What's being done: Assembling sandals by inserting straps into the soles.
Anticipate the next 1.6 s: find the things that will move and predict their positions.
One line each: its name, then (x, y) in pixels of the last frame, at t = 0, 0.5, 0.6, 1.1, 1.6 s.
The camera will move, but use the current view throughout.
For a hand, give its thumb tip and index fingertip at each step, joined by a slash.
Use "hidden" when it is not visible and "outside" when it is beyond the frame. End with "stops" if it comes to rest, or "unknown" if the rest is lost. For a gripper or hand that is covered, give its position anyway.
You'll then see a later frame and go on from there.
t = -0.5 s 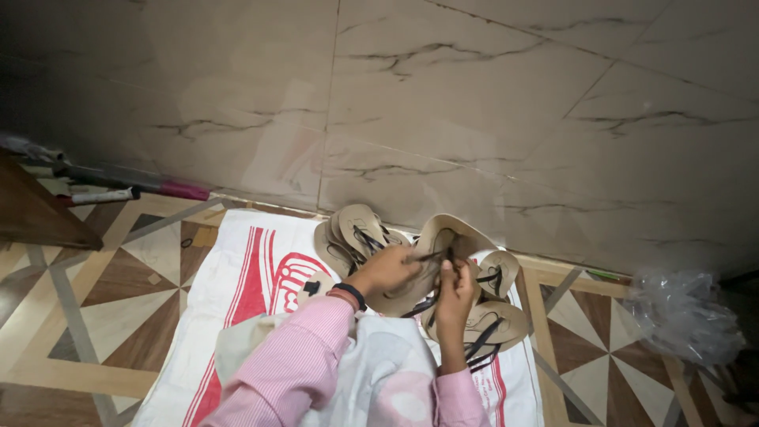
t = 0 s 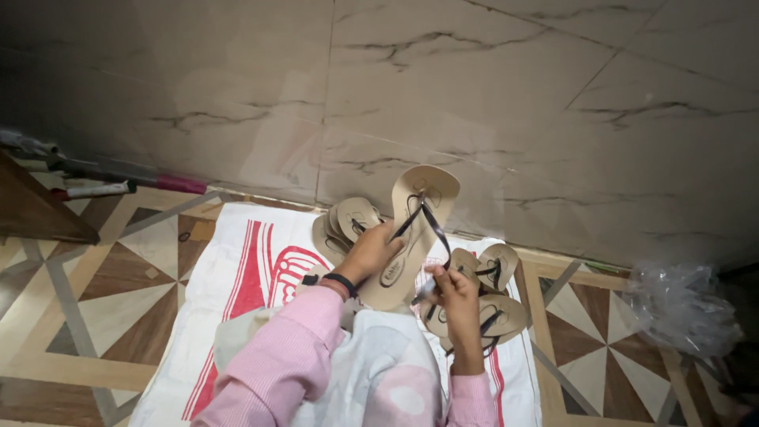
left hand: (401, 238)/(398, 234) (405, 275)/(409, 271) (402, 274)/(405, 272) (407, 275)/(409, 270) (419, 249)/(412, 271)
right hand: (437, 269)/(426, 272) (430, 269)/(437, 268) (426, 267)/(434, 269) (412, 269)/(422, 269) (407, 271)/(408, 273)

